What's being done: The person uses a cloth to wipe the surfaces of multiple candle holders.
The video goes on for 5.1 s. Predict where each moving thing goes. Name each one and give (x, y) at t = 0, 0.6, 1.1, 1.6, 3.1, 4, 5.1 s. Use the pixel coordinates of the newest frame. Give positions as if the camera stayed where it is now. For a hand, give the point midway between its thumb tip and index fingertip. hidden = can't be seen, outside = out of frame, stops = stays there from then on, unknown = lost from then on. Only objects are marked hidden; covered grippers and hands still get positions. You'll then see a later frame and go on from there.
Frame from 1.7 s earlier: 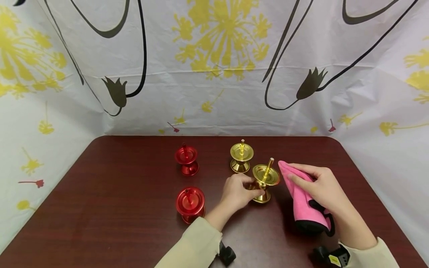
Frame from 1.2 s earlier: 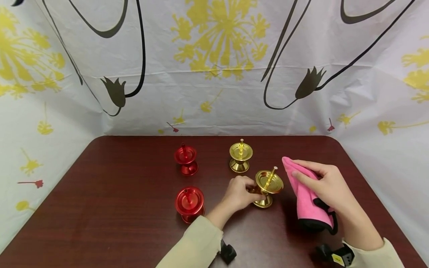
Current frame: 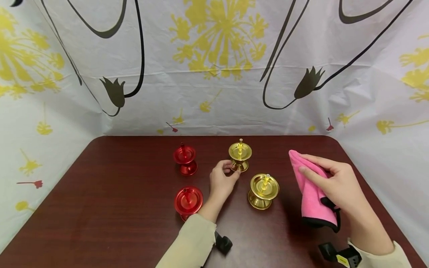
gold candle holder: (240, 156) (240, 156) (240, 156) (241, 157) (240, 170) (236, 177) (228, 177)
pink cloth with black trim: (313, 191) (311, 193) (312, 193) (312, 193) (296, 190) (280, 202) (279, 202)
left hand: (240, 166) (241, 157) (244, 160) (245, 161) (246, 176) (241, 182) (232, 183)
right hand: (304, 161) (301, 162) (302, 163) (303, 163) (288, 160) (265, 175) (269, 174)

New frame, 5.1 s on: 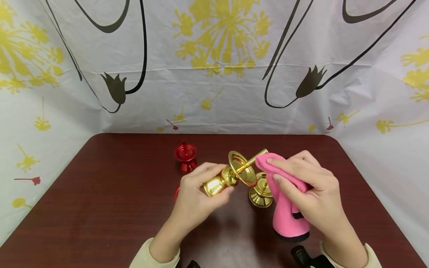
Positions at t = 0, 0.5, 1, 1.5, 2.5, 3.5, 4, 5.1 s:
gold candle holder: (233, 174) (235, 176) (234, 176) (237, 179) (244, 186) (240, 182) (237, 180) (236, 180)
pink cloth with black trim: (285, 199) (285, 192) (281, 204) (294, 213) (304, 213) (292, 201) (290, 216) (282, 219)
left hand: (236, 180) (238, 181) (238, 181) (241, 181) (245, 187) (243, 184) (239, 181) (238, 180)
right hand: (275, 171) (283, 161) (263, 181) (269, 189) (277, 193) (270, 185) (267, 191) (260, 187)

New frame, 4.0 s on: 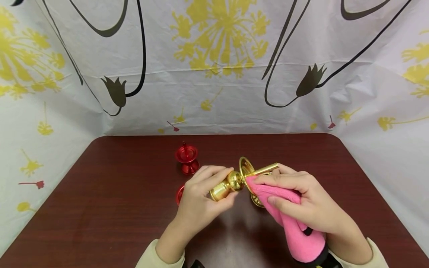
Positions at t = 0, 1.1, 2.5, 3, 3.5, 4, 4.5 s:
pink cloth with black trim: (290, 217) (281, 220) (279, 195) (287, 188) (279, 203) (288, 212) (288, 211)
left hand: (239, 182) (237, 181) (228, 183) (229, 185) (231, 183) (236, 186) (233, 183)
right hand: (266, 192) (259, 188) (273, 159) (284, 152) (268, 169) (262, 189) (263, 187)

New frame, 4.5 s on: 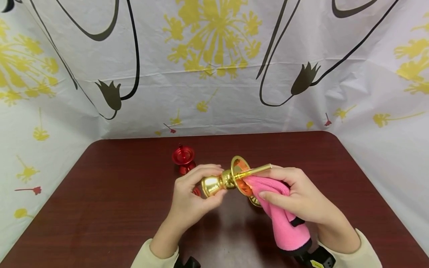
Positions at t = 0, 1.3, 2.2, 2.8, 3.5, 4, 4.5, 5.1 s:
gold candle holder: (231, 179) (229, 177) (232, 183) (236, 195) (226, 185) (222, 185) (225, 178) (224, 178)
pink cloth with black trim: (282, 211) (278, 199) (279, 192) (283, 205) (277, 205) (276, 214) (256, 197) (248, 198)
left hand: (228, 184) (226, 183) (232, 188) (233, 198) (224, 192) (220, 191) (226, 186) (227, 188)
right hand: (258, 187) (260, 179) (272, 166) (261, 189) (255, 192) (250, 193) (252, 171) (241, 184)

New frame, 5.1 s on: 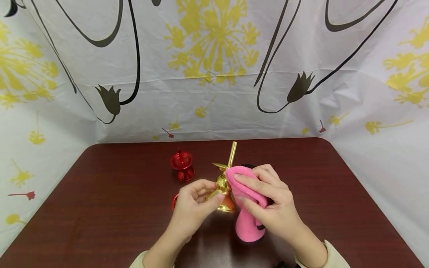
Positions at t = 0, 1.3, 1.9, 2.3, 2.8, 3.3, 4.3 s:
gold candle holder: (224, 182) (220, 182) (217, 183) (213, 181) (214, 180) (214, 180) (220, 178)
pink cloth with black trim: (249, 203) (248, 208) (247, 214) (246, 214) (241, 221) (247, 224) (241, 223)
left hand: (227, 192) (218, 192) (215, 193) (212, 191) (212, 191) (210, 190) (219, 194)
right hand: (241, 189) (238, 187) (236, 189) (236, 187) (228, 202) (229, 209) (224, 204)

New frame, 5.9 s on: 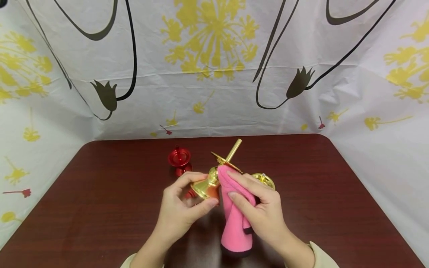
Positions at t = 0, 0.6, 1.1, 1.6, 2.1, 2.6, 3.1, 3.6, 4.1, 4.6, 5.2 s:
gold candle holder: (217, 175) (215, 174) (214, 172) (211, 171) (219, 176) (219, 178) (219, 180) (219, 179) (221, 185) (218, 179) (209, 175)
pink cloth with black trim: (236, 211) (238, 209) (238, 210) (235, 211) (238, 220) (244, 225) (245, 226) (240, 225) (244, 219) (246, 217) (243, 213)
left hand: (216, 189) (212, 188) (212, 185) (210, 184) (219, 191) (219, 196) (217, 196) (216, 196) (224, 201) (219, 196) (213, 192)
right hand: (231, 184) (233, 180) (234, 179) (233, 184) (226, 199) (228, 204) (224, 206) (221, 203) (232, 190) (233, 189) (233, 187)

